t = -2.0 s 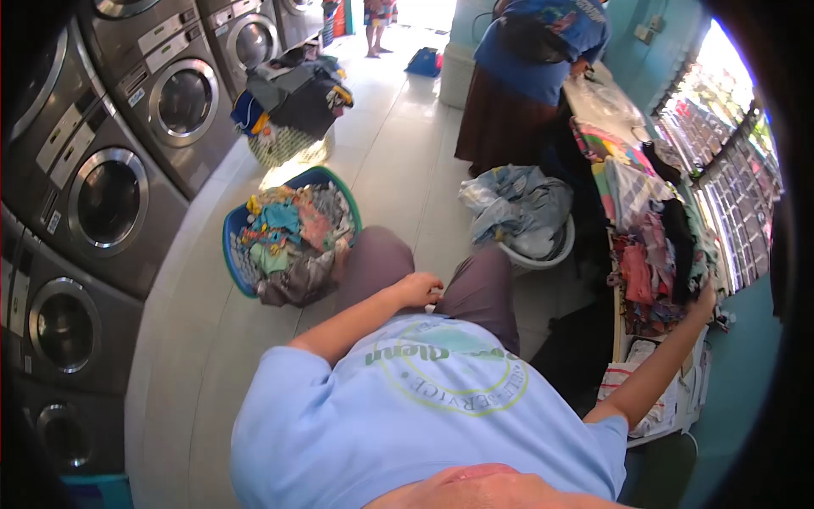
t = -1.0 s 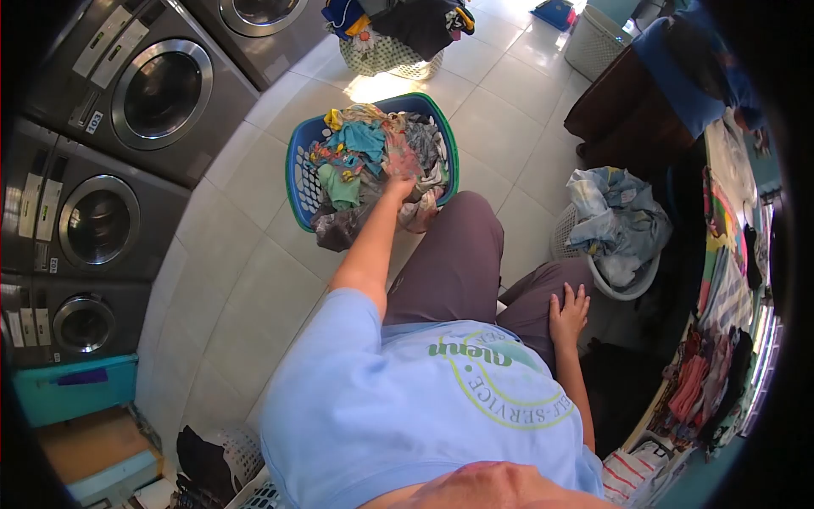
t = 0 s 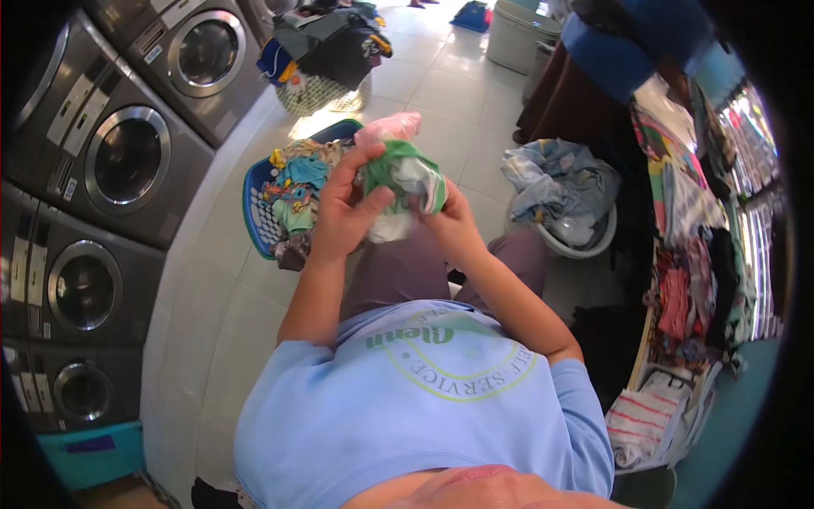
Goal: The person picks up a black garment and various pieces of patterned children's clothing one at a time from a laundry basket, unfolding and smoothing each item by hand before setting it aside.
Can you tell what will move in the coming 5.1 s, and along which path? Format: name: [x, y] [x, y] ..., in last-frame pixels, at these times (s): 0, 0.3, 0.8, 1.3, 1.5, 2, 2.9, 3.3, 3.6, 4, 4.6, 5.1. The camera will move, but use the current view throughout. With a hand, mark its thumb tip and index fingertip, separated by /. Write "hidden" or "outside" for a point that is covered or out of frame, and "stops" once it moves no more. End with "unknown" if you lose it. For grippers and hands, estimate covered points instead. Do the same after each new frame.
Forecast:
green children's underwear: [404, 182] [525, 211] [559, 205] [490, 280] [469, 258] [459, 267] [484, 295] [469, 305] [438, 267] [429, 261] [491, 299] [542, 279]
red cartoon-print children's pants: [388, 129] [430, 300] [422, 277] [452, 370] stops
left hand: [390, 185]/[378, 142] [413, 254]/[426, 230] [393, 291]/[396, 279] [445, 231]/[447, 219] [430, 220]/[441, 220] [390, 235]/[439, 205] [466, 348]/[481, 275] [431, 265]/[437, 250] [361, 205]/[371, 183] [344, 208]/[359, 180] [422, 183]/[444, 182] [441, 142]/[453, 151]
right hand: [413, 199]/[418, 161] [560, 163]/[520, 148] [560, 171]/[533, 155] [463, 252]/[470, 224] [467, 227]/[480, 192] [440, 239]/[448, 204] [446, 231]/[452, 214] [455, 222]/[446, 214] [453, 254]/[442, 220] [473, 221]/[437, 227] [449, 270]/[463, 272] [538, 245]/[521, 248]

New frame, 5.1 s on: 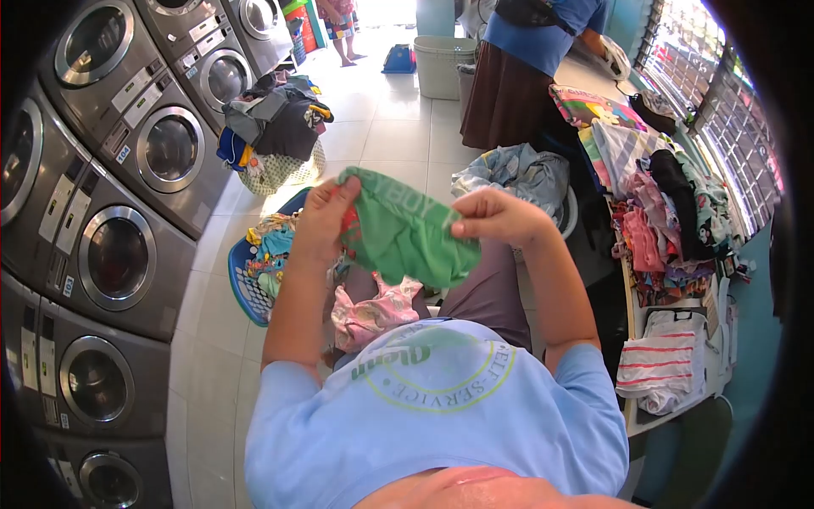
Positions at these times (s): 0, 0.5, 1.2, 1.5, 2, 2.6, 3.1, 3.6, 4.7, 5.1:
green children's underwear: [407, 232] [433, 234] [440, 222] [437, 224] [455, 248] [714, 190] [700, 188] stops
red cartoon-print children's pants: [374, 312] [374, 312] [374, 312] [374, 312] [374, 312] [374, 312] [358, 264] [322, 255] [352, 269] [346, 275]
left hand: [354, 178]/[366, 182] [369, 218]/[375, 215] [399, 203]/[396, 196] [400, 228]/[395, 221] [447, 272]/[439, 260] [352, 298]/[345, 290] [356, 315]/[357, 303] [353, 317]/[351, 305] [372, 296]/[363, 286] [367, 296]/[364, 289]
right hand: [453, 229]/[446, 239] [460, 187]/[464, 182] [472, 190]/[476, 181] [466, 214]/[479, 207] [466, 228]/[465, 215] [739, 195]/[739, 185] [496, 241]/[471, 224] [406, 217]/[398, 211] [384, 301]/[383, 291] [386, 270]/[386, 268]

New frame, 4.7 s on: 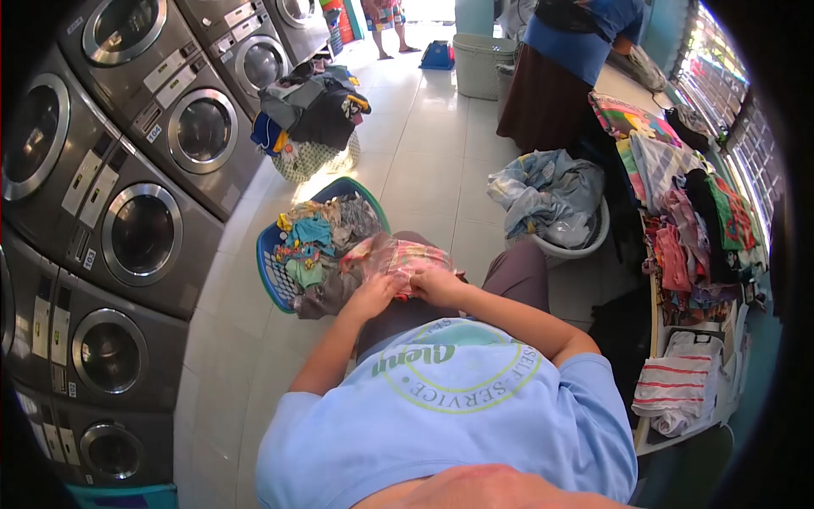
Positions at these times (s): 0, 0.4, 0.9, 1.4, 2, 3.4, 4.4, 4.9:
red cartoon-print children's pants: [398, 263] [388, 259] [395, 266] [390, 268] [406, 273] [478, 220] [426, 220] [458, 205]
left hand: [404, 291]/[395, 281] [399, 291]/[396, 283] [399, 278]/[403, 283] [395, 271]/[400, 267] [396, 253]/[401, 251] [495, 291]/[502, 287] [376, 212]/[400, 207] [382, 214]/[390, 208]
right hand: [415, 297]/[414, 287] [421, 266]/[421, 264] [427, 257]/[429, 253] [409, 300]/[397, 281] [407, 309]/[409, 305] [463, 176]/[450, 169] [425, 213]/[408, 197] [507, 201]/[463, 178]

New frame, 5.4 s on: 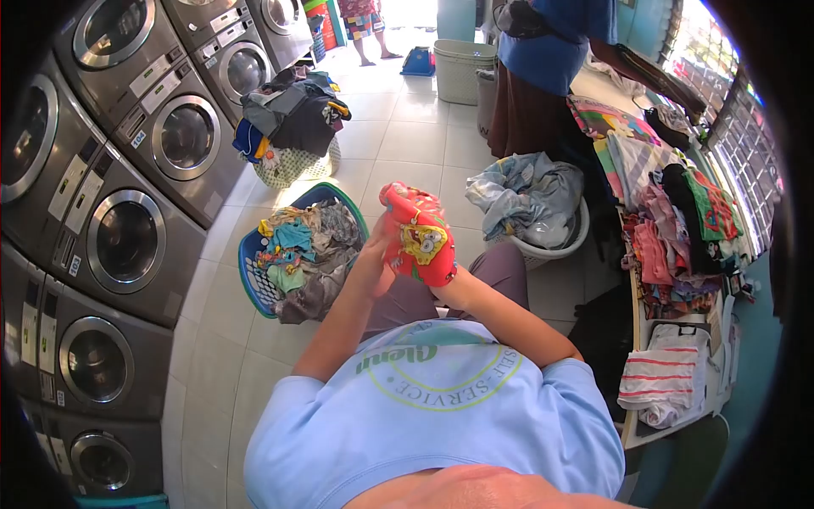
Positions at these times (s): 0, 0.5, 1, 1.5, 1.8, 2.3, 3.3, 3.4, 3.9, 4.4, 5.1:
red cartoon-print children's pants: [417, 235] [450, 199] [434, 236] [386, 280] [341, 244] [391, 232] [456, 241] [442, 242] [471, 235] [428, 265] [383, 198]
left hand: [391, 226]/[406, 209] [373, 229]/[370, 212] [317, 238]/[353, 216] [357, 258]/[376, 249] [333, 238]/[345, 227] [406, 265]/[401, 245] [441, 251]/[432, 235] [433, 238]/[426, 228] [457, 309]/[470, 310] [392, 206]/[404, 216] [305, 136]/[348, 146]
right hand: [421, 235]/[408, 212] [527, 183]/[492, 168] [524, 186]/[529, 165] [359, 120]/[396, 45] [359, 268]/[360, 247] [394, 199]/[373, 200] [447, 196]/[432, 207] [424, 204]/[412, 201] [454, 182]/[449, 180] [408, 256]/[403, 250] [492, 187]/[498, 180]

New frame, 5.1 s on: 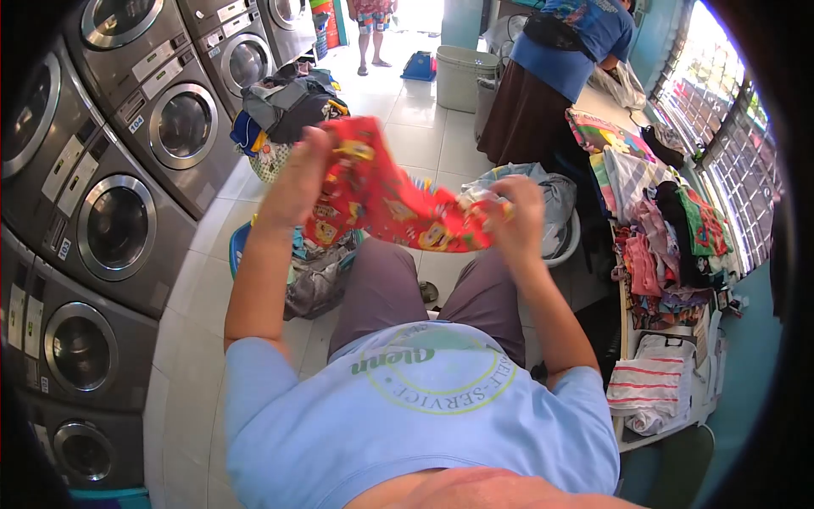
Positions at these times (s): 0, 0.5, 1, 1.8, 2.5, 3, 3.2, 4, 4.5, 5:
red cartoon-print children's pants: [388, 197] [394, 202] [432, 191] [433, 178] [454, 197] [480, 249] [501, 268] [487, 302] stops
blue and green laundry basket: [299, 257] [299, 257] [299, 257] [299, 257] [299, 257] [299, 257] [299, 257] [299, 257] [292, 253] [286, 290]
left hand: [317, 130]/[357, 144] [386, 153]/[384, 151] [393, 139]/[387, 126] [436, 114]/[419, 121] [503, 155]/[481, 145] [448, 228]/[436, 215] [464, 263]/[455, 247] [377, 267]/[378, 265] [273, 308]/[273, 305] [312, 355]/[308, 357]
right hand: [493, 194]/[500, 187] [437, 137]/[422, 122] [464, 131]/[457, 122] [467, 118]/[477, 114] [470, 236]/[453, 242] [493, 217]/[467, 211] [511, 239]/[487, 240] [504, 365]/[502, 356] [496, 362]/[496, 356] [496, 361]/[498, 356]

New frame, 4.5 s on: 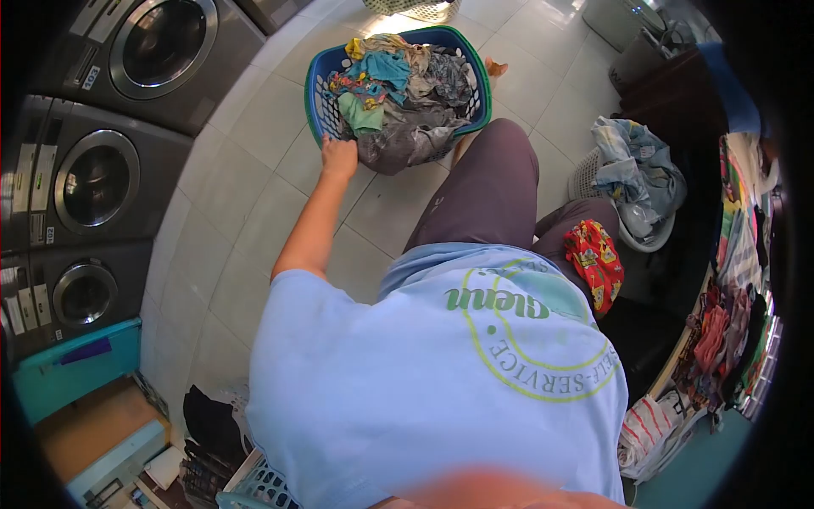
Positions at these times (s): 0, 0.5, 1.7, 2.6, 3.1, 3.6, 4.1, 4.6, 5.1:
blue and green laundry basket: [398, 97] [380, 140] stops
yellow cartoon-print children's garment: [379, 46] [379, 46] [360, 115] [574, 132] [609, 163] [619, 177] [562, 115] [557, 99] [572, 151]
left hand: [349, 153]/[349, 149] [379, 224]/[372, 223] [350, 100]/[343, 96] [654, 207]/[671, 195] [635, 311]/[660, 265] [645, 178]/[627, 176] outside/[567, 8] outside [561, 86]/[563, 94]
right hand: [569, 327]/[570, 319] [568, 325]/[571, 319] [575, 329]/[579, 327] [574, 158]/[575, 135] [656, 145]/[645, 120] [685, 172]/[671, 148] [703, 175]/[702, 165] [718, 166]/[688, 136] [675, 190]/[667, 172]

